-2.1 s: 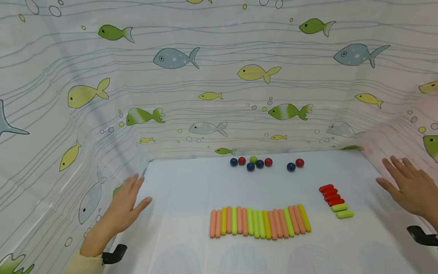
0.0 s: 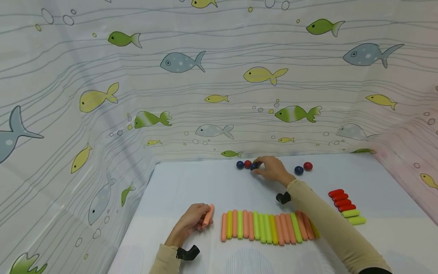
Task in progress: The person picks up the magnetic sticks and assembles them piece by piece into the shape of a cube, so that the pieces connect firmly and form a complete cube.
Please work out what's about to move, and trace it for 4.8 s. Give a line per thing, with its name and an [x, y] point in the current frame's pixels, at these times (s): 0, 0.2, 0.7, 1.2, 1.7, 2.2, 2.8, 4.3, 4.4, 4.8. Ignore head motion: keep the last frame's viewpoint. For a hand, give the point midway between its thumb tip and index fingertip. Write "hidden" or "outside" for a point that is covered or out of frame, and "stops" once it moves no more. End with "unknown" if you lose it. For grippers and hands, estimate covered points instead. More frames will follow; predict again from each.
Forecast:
salmon pink magnetic stick: [209, 215] [210, 207] [223, 197] [227, 194] [227, 194] [226, 191] [227, 186] [225, 181] stops
dark blue magnetic ball: [254, 167] [251, 168] [240, 172] [231, 178] [229, 180] [227, 176] [227, 172] [224, 170] stops
green magnetic ball: [259, 164] [259, 166] [260, 166] [261, 166] [261, 166] [261, 166] [261, 167] [229, 192] stops
left hand: [207, 212] [209, 204] [220, 193] [226, 191] [226, 190] [224, 186] [223, 180] [221, 177] stops
right hand: [249, 168] [246, 169] [236, 172] [227, 178] [224, 180] [232, 176] [253, 167] [227, 191] stops

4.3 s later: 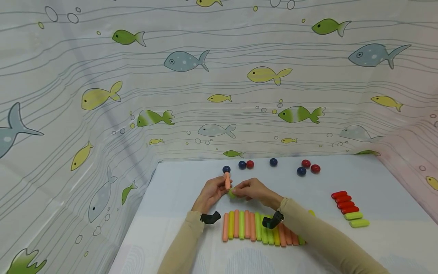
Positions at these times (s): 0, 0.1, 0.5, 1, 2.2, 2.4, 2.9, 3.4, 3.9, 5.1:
salmon pink magnetic stick: [227, 181] [227, 181] [228, 181] [227, 181] [227, 183] [229, 185] [229, 185] [229, 186] [230, 183] [215, 180]
dark blue magnetic ball: [227, 170] [226, 169] [226, 169] [227, 169] [227, 172] [227, 173] [228, 173] [228, 173] [230, 173] [215, 170]
green magnetic ball: [231, 193] [231, 193] [228, 194] [225, 195] [227, 196] [230, 198] [231, 198] [230, 200] [230, 199] [213, 192]
yellow magnetic stick: [231, 225] [231, 225] [231, 225] [231, 225] [245, 199] [250, 193] [245, 195] [244, 197] [243, 199] [228, 191]
salmon pink magnetic stick: [226, 228] [226, 228] [226, 228] [226, 228] [226, 228] [226, 228] [226, 228] [211, 220] hidden [202, 216]
left hand: [224, 176] [224, 176] [224, 176] [223, 177] [223, 179] [225, 181] [226, 180] [225, 184] [233, 201] [216, 195]
right hand: [229, 191] [228, 192] [226, 192] [224, 214] [245, 197] [251, 190] [247, 194] [247, 196] [245, 197] [216, 212]

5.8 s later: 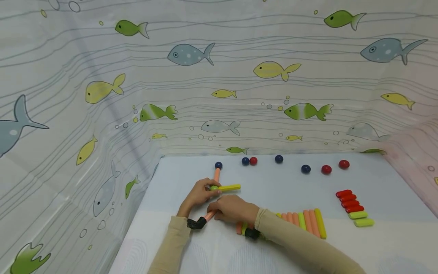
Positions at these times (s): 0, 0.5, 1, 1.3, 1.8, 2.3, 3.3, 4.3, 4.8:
dark blue magnetic ball: [218, 165] [218, 165] [218, 165] [218, 165] [218, 165] [218, 165] [218, 165] [222, 164] [228, 164]
salmon pink magnetic stick: [210, 215] [232, 220] [233, 219] [233, 219] [233, 219] [233, 219] [233, 219] [228, 208] [255, 180]
dark blue magnetic ball: [246, 161] [246, 161] [246, 161] [245, 161] [245, 164] [253, 183] [248, 189] [246, 190] [235, 196]
left hand: [217, 191] [219, 192] [219, 192] [220, 192] [220, 192] [220, 192] [221, 193] [216, 185] [208, 181]
right hand: [207, 217] [226, 207] [245, 159] [242, 161] [241, 164] [249, 184] [244, 189] [226, 213] [251, 180]

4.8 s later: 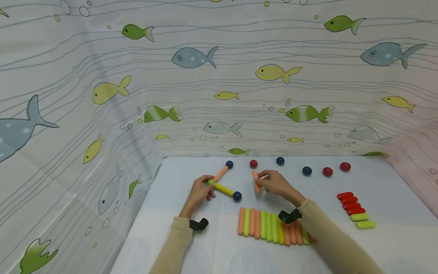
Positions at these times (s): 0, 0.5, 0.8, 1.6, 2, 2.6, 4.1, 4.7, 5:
salmon pink magnetic stick: [221, 174] [226, 174] [233, 173] [239, 173] stops
dark blue magnetic ball: [229, 164] [239, 170] [247, 171] [253, 175] stops
green magnetic ball: [211, 183] [213, 178] [220, 173] [225, 171] stops
salmon pink magnetic stick: [257, 181] [267, 184] [266, 186] [248, 196] [241, 195] stops
dark blue magnetic ball: [237, 196] [225, 203] [225, 200] [227, 198] [226, 196] stops
red magnetic ball: [253, 164] [253, 164] [253, 164] [253, 164] [253, 164] [253, 164] [265, 170] [256, 193] [253, 194]
left hand: [210, 182] [212, 179] [218, 175] [220, 194] [222, 197] [228, 198] stops
right hand: [252, 181] [263, 180] [262, 187] [247, 196] [240, 196] [240, 195] [262, 171] [252, 194] [250, 195]

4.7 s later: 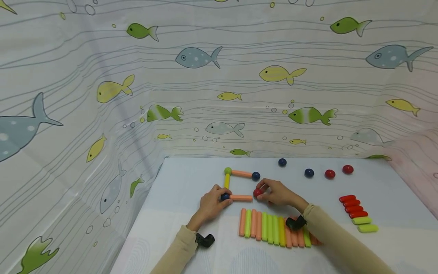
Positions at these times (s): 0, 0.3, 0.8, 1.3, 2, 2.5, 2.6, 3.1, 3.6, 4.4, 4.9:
salmon pink magnetic stick: [242, 222] [242, 222] [242, 222] [242, 222] [239, 221] [236, 220] [237, 218] [261, 184] [258, 186] stops
right hand: [254, 195] [252, 196] [253, 201] [254, 197] [236, 222] [234, 220] [234, 217] [257, 185] stops

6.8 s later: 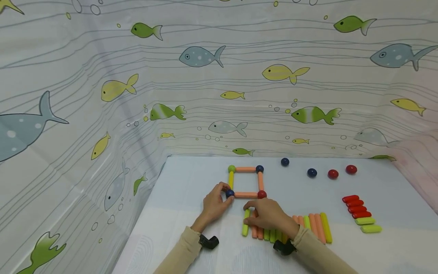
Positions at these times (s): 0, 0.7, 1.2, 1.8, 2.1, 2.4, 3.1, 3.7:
lime green magnetic stick: [246, 223] [241, 226] [248, 193] [244, 184] stops
right hand: [240, 217] [241, 222] [250, 189] [245, 179] [242, 180] [241, 180] [260, 175] [335, 186]

